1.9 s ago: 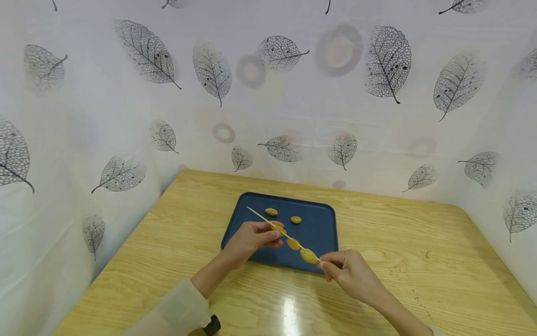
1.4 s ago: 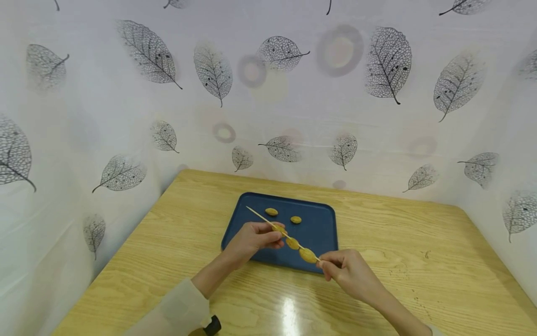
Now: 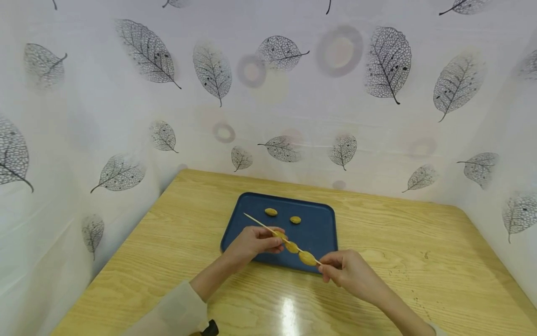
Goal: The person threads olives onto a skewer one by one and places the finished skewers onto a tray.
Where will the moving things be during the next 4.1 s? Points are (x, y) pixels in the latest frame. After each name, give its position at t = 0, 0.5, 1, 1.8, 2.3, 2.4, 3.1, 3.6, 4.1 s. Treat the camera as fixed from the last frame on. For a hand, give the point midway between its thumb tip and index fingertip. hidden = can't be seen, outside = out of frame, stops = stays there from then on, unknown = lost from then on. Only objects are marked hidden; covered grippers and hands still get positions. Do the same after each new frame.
wooden skewer with olives: (284, 240) (286, 240) (297, 239) (319, 236) (320, 235) (320, 235) (320, 237) (319, 239) (311, 241)
yellow-green olive: (279, 236) (281, 236) (292, 235) (313, 233) (315, 231) (315, 231) (314, 233) (313, 236) (305, 239)
yellow-green olive: (271, 212) (271, 212) (271, 212) (271, 212) (272, 212) (271, 212) (271, 209) (260, 211) (261, 215)
left hand: (283, 239) (284, 238) (273, 227) (264, 206) (269, 208) (270, 209) (272, 210) (260, 211) (262, 214)
right hand: (316, 270) (322, 272) (332, 270) (351, 269) (355, 270) (355, 270) (352, 268) (352, 268) (347, 272)

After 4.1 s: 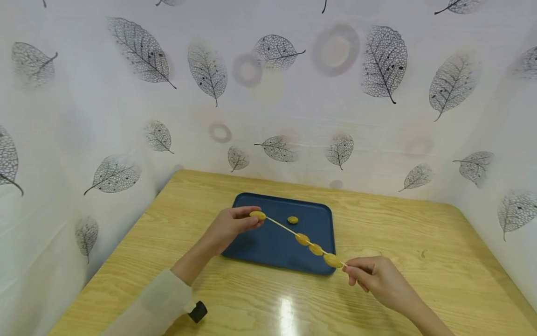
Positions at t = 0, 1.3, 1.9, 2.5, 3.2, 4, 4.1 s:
yellow-green olive: (258, 216) (260, 219) (261, 217) (262, 217) (265, 220) stops
left hand: (259, 215) (262, 218) (263, 215) (263, 216) (266, 219) stops
right hand: (344, 272) (339, 275) (338, 275) (337, 276) (337, 281) stops

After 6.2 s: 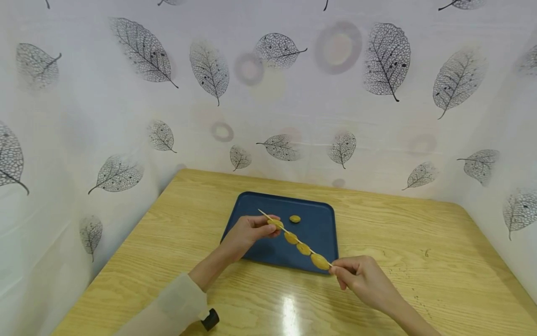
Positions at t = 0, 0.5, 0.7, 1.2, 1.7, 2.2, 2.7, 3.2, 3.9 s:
wooden skewer with olives: (296, 239) (295, 238) (295, 239) (299, 237) (313, 237) (332, 237) (340, 235) stops
yellow-green olive: (290, 238) (289, 237) (289, 237) (293, 235) (307, 234) (326, 233) (334, 233) stops
yellow-green olive: (275, 223) (276, 224) (275, 225) (279, 224) (293, 223) (313, 222) (322, 220) stops
left hand: (278, 225) (278, 226) (278, 226) (280, 224) (276, 220) (279, 216) (291, 216) (295, 218) (297, 217)
right hand: (330, 276) (329, 277) (330, 277) (332, 272) (349, 275) (365, 272) (373, 271) (377, 276) (374, 272)

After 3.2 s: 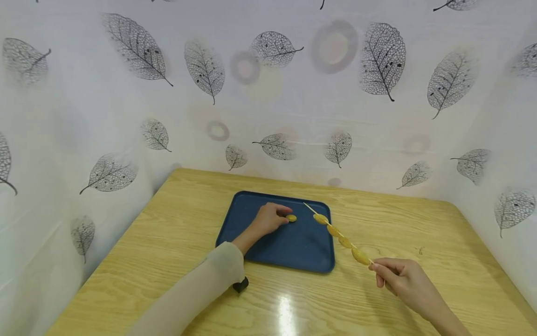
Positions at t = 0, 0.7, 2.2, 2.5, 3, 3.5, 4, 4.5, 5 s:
wooden skewer with olives: (338, 234) (337, 234) (317, 240) stops
yellow-green olive: (332, 231) (331, 230) (314, 240) (313, 241) stops
yellow-green olive: (321, 219) (319, 219) (300, 229) stops
yellow-green olive: (291, 218) (292, 216) (273, 213) (273, 215) (273, 215) (274, 214) (274, 214) (275, 215) (278, 218)
left hand: (291, 217) (293, 216) (274, 213) (275, 215) (276, 215) (276, 215) (276, 213) (277, 215) (278, 217)
right hand: (373, 274) (369, 270) (360, 277) (359, 279) (358, 279) (356, 277) stops

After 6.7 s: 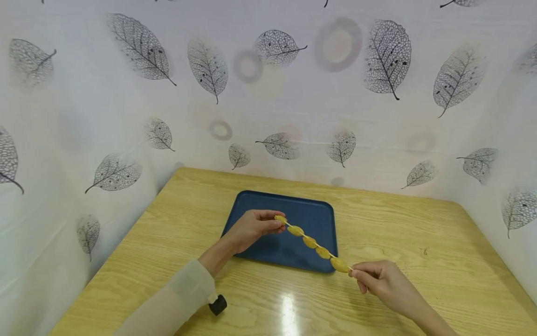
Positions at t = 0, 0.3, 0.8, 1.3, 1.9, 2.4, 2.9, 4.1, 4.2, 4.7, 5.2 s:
wooden skewer with olives: (311, 242) (311, 242) (311, 242) (309, 242) (309, 242) (308, 240) (309, 238) (321, 230) (320, 230) (317, 231) (310, 229)
yellow-green olive: (310, 242) (309, 242) (308, 242) (308, 242) (306, 242) (306, 239) (307, 237) (318, 229) (318, 229) (314, 229) (307, 227)
yellow-green olive: (295, 231) (295, 230) (295, 230) (293, 230) (293, 230) (292, 227) (292, 226) (305, 218) (305, 218) (301, 220) (294, 218)
yellow-green olive: (280, 220) (280, 220) (280, 221) (280, 221) (279, 221) (279, 218) (279, 217) (293, 210) (292, 210) (289, 212) (282, 212)
left hand: (281, 220) (281, 219) (282, 220) (281, 220) (281, 221) (281, 219) (274, 213) (234, 214) (235, 218) (235, 230) (233, 232)
right hand: (351, 275) (350, 275) (350, 275) (348, 275) (348, 275) (349, 276) (350, 273) (360, 269) (359, 268) (355, 266) (345, 256)

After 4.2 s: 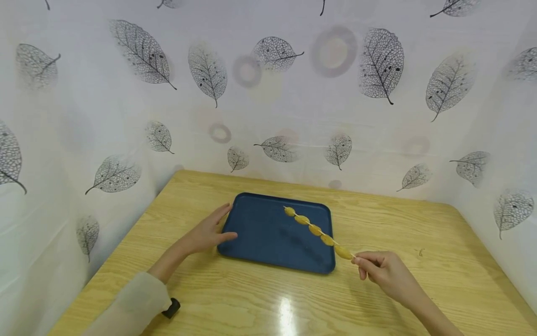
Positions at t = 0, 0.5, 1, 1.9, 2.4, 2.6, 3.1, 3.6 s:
wooden skewer with olives: (317, 231) (314, 232) (307, 229) (286, 220) (274, 220) (272, 223) (271, 223) (275, 220)
yellow-green olive: (315, 230) (311, 230) (304, 227) (284, 218) (271, 219) (269, 222) (269, 223) (272, 219)
yellow-green olive: (302, 219) (298, 221) (292, 219) (273, 212) (260, 215) stops
yellow-green olive: (289, 211) (287, 213) (280, 213) (261, 209) (248, 212) (247, 217) stops
left hand: (233, 219) (233, 231) (231, 233) unknown
right hand: (355, 268) (351, 266) (341, 256) (321, 243) (306, 240) (304, 240) (304, 232) (309, 222)

